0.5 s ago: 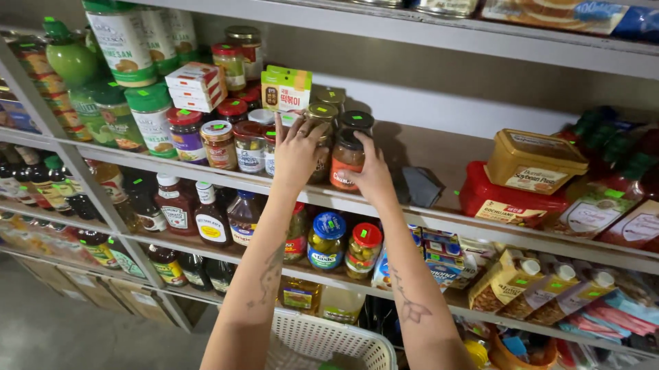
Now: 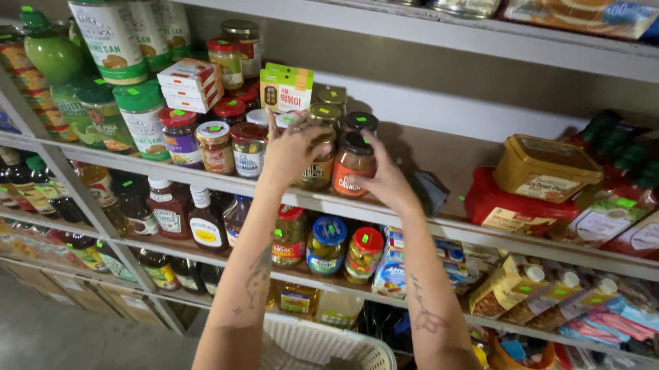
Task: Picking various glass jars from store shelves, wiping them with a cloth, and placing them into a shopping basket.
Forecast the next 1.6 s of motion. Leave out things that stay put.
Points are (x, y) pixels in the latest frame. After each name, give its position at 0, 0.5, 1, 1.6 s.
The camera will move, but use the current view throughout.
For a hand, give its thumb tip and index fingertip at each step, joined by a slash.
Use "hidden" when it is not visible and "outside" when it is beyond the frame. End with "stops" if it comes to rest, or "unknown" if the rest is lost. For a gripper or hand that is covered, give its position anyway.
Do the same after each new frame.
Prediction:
dark grey cloth: (428, 191) (428, 191) (428, 201) (440, 176)
left hand: (332, 149)/(329, 131) (325, 122)/(325, 121) (404, 199)/(410, 206) (425, 162)/(424, 167)
right hand: (345, 174)/(366, 131) (344, 125)/(350, 113) (420, 201)/(420, 186) (442, 193)/(442, 192)

